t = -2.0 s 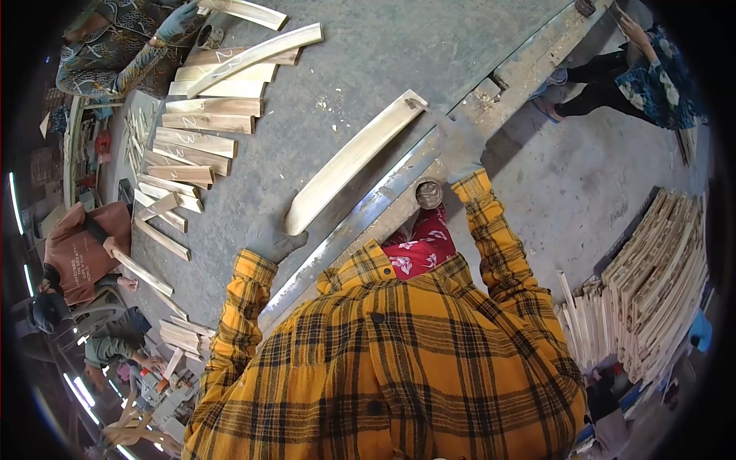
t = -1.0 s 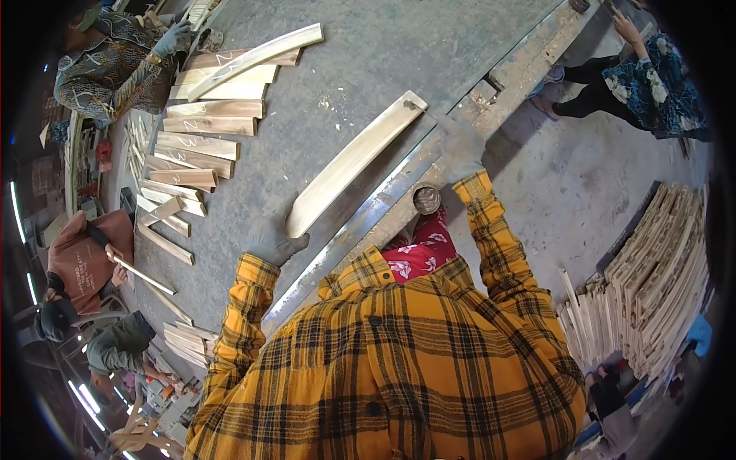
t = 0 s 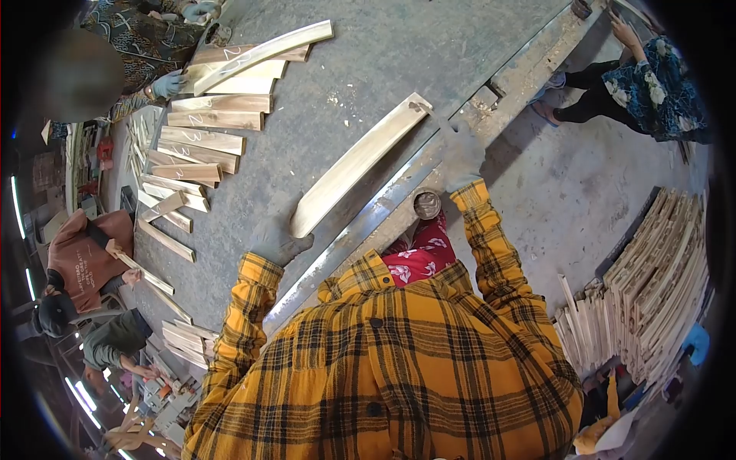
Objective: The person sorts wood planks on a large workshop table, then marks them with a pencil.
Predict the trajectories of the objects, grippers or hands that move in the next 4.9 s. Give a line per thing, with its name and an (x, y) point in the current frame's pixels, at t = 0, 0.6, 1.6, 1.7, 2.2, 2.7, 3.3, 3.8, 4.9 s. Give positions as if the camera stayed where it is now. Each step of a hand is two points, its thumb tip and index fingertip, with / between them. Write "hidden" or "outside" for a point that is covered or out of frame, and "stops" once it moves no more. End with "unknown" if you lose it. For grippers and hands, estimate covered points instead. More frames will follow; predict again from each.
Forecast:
thin metal hand tool: (432, 116) (433, 111) (485, 98) (462, 108) (388, 165) (352, 187) (418, 227) (411, 232) (416, 234)
pale curved wood plank: (358, 161) (357, 149) outside stops
light wood plank with dark knot: (263, 52) (263, 52) (263, 52) (263, 52) (185, 280) (247, 239) (286, 234) (319, 107) (368, 12)
left hand: (309, 239)/(298, 194) (315, 228)/(302, 183) (402, 7)/(365, 5) (308, 85)/(274, 87) (267, 263)/(253, 253) (302, 264)/(317, 246) (313, 262)/(316, 251) (329, 142)/(339, 129) (278, 254)/(271, 232)
right hand: (448, 138)/(441, 117) (444, 131)/(440, 117) (488, 110)/(484, 100) (477, 123)/(472, 114) (399, 174)/(392, 165) (371, 195)/(365, 189) (427, 226)/(427, 224) (416, 231)/(418, 228) (425, 235)/(426, 228)

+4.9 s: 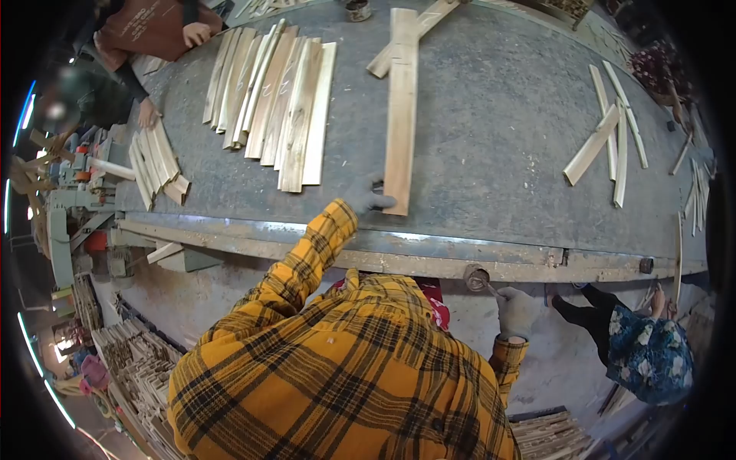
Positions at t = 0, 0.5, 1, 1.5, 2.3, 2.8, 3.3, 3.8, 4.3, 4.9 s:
thin metal hand tool: (492, 291) (519, 267) (483, 218) (491, 212) (499, 204) (495, 201) (499, 198) (499, 197) (506, 201) (508, 208)
tan curved wood plank: (400, 113) (493, 213) (480, 216) (480, 213) (479, 210) (478, 209) (475, 208) (474, 207) (471, 207) (468, 205)
left hand: (394, 202)/(394, 178) (404, 243)/(410, 230) (386, 250)/(384, 229) (382, 247)/(377, 225) (380, 246)/(375, 220) (379, 244)/(375, 219) (378, 244)/(374, 218) stops
right hand: (499, 297)/(501, 293) (524, 276)/(520, 275) (490, 240)/(491, 228) (496, 230)/(496, 219) (503, 225)/(503, 209) (501, 221)/(502, 209) (502, 216)/(505, 204) (504, 219)/(505, 205) (508, 222)/(510, 208) (510, 232)/(511, 219)

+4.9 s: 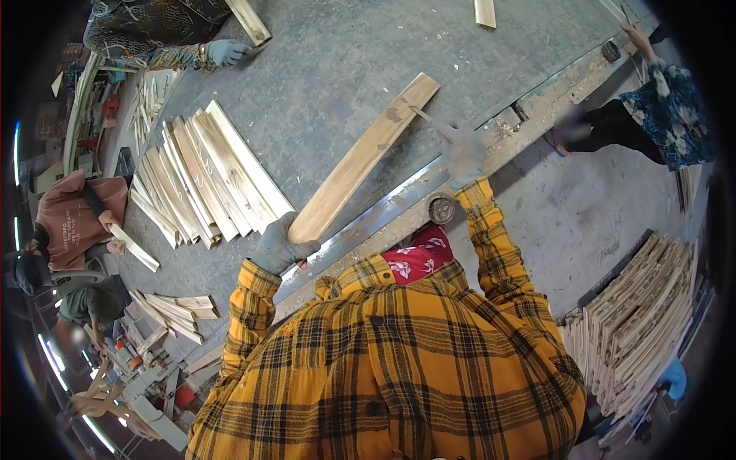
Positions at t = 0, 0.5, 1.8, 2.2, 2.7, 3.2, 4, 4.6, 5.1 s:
thin metal hand tool: (423, 116) (410, 132) (439, 158) (433, 185) (432, 222) (426, 230) (349, 172) (350, 165) (370, 164)
tan curved wood plank: (362, 156) (362, 158) (377, 116) outside outside hidden hidden hidden hidden
grain-streaked wood plank: (231, 175) (231, 175) (231, 175) (231, 175) (256, 168) (331, 172) (322, 180) (320, 181) (293, 200)
left hand: (319, 244)/(309, 224) (323, 245)/(311, 225) (344, 204)/(335, 179) (293, 143)/(267, 150) (286, 237)/(258, 225) (313, 254)/(291, 217) (309, 259)/(286, 218) (308, 260)/(283, 217) (273, 243)/(300, 231)
right hand: (444, 134)/(435, 122) (421, 144)/(416, 130) (447, 158)/(427, 133) (452, 192)/(446, 186) (444, 221)/(447, 220) (432, 228)/(436, 226) (376, 184)/(365, 176) (377, 176)/(367, 166) (382, 179)/(375, 170)

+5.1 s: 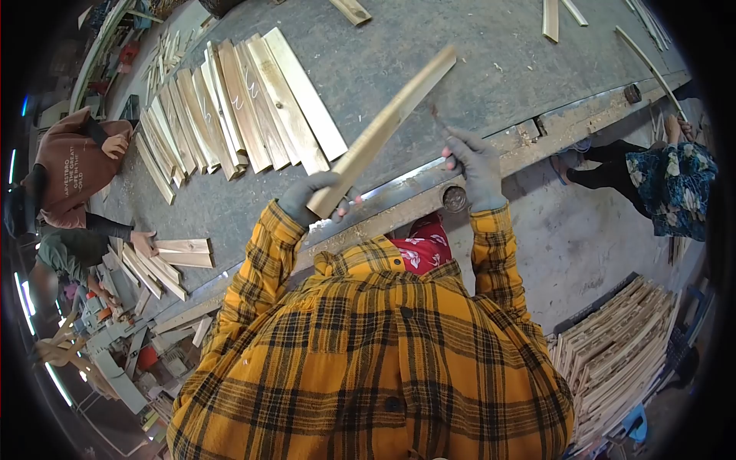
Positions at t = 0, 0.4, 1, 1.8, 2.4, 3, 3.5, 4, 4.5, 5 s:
thin metal hand tool: (443, 125) (415, 113) (470, 126) (347, 138) (347, 144) (343, 147) (376, 142) (343, 159) (430, 148) (401, 153)
grain-streaked wood plank: (381, 130) (381, 127) (491, 7) stops
knotted wood plank with chalk mark: (289, 106) (289, 106) (271, 91) (328, 152) (330, 156) (332, 155) (335, 135) (331, 141) (387, 72) outside
left hand: (336, 171)/(356, 172) (329, 175)/(346, 180) (304, 130)/(286, 125) (333, 198)/(341, 190) (332, 203)/(340, 192) (329, 204)/(336, 193) (313, 207)/(294, 177) (307, 210)/(285, 176) (366, 140)/(337, 104) (275, 138)/(257, 131)
right hand: (451, 140)/(445, 132) (430, 130)/(426, 120) (477, 143)/(475, 134) (371, 151)/(362, 138) (369, 161)/(359, 146) (366, 157)/(355, 147) (386, 156)/(380, 141) (373, 170)/(355, 160) (430, 150)/(424, 132) (420, 162)/(409, 150)

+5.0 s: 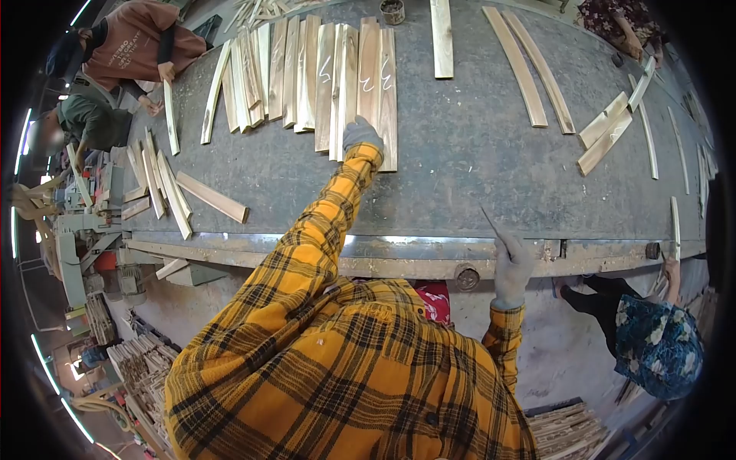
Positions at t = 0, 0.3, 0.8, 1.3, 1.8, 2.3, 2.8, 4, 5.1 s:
thin metal hand tool: (492, 225) (470, 222) (482, 222) (547, 235) (484, 220) (469, 231) (444, 235) (383, 240) (364, 244)
whitish wood plank: (350, 78) (363, 128) (432, 141) (510, 83) stops
brown wood plank with chalk mark: (368, 71) (368, 71) (368, 71) (368, 71) (368, 71) (368, 71) (330, 73) (257, 214) (265, 191)
left hand: (370, 138)/(357, 121) (358, 169)/(373, 157) (408, 227)/(425, 179) (545, 125)/(529, 109) (403, 159)/(377, 136) (402, 159)/(399, 140) (374, 112)/(362, 108) (346, 222)/(357, 206) (306, 195)/(337, 208)
right hand: (503, 240)/(501, 227) (480, 240)/(479, 229) (487, 245)/(488, 232) (544, 262)/(546, 251) (494, 243)/(492, 231) (475, 256)/(477, 241) (455, 259)/(454, 245) (394, 255)/(390, 243) (379, 264)/(376, 252)

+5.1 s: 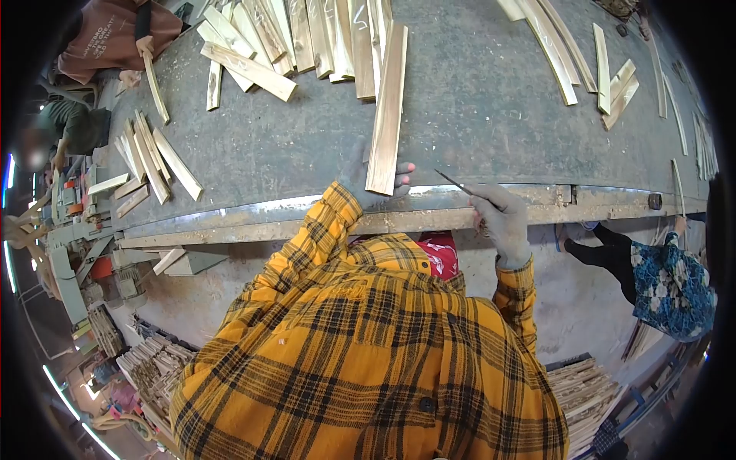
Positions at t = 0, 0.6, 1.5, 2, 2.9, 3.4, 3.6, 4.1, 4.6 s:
thin metal hand tool: (454, 183) (538, 181) (506, 216) (478, 239) (488, 161) (491, 158) (497, 154) stops
brown wood plank with chalk mark: (388, 109) (584, 78) (584, 78) hidden hidden hidden hidden hidden hidden
pale knotted wood plank: (378, 34) (378, 34) (420, 138) (435, 165) (430, 159) (434, 157) stops
left hand: (369, 137)/(403, 151) (523, 98)/(515, 90) (378, 158)/(413, 167) (368, 211)/(380, 163) (352, 205)/(368, 154) (353, 202)/(373, 149) (354, 202)/(370, 150) (354, 197)/(373, 143) (353, 197)/(373, 143)
right hand: (473, 202)/(468, 191) (545, 204)/(544, 193) (519, 232)/(519, 222) (488, 246)/(485, 247) (498, 179)/(497, 171) (499, 182)/(496, 170) (504, 177)/(504, 163) (500, 175)/(498, 159) (506, 174)/(504, 156)

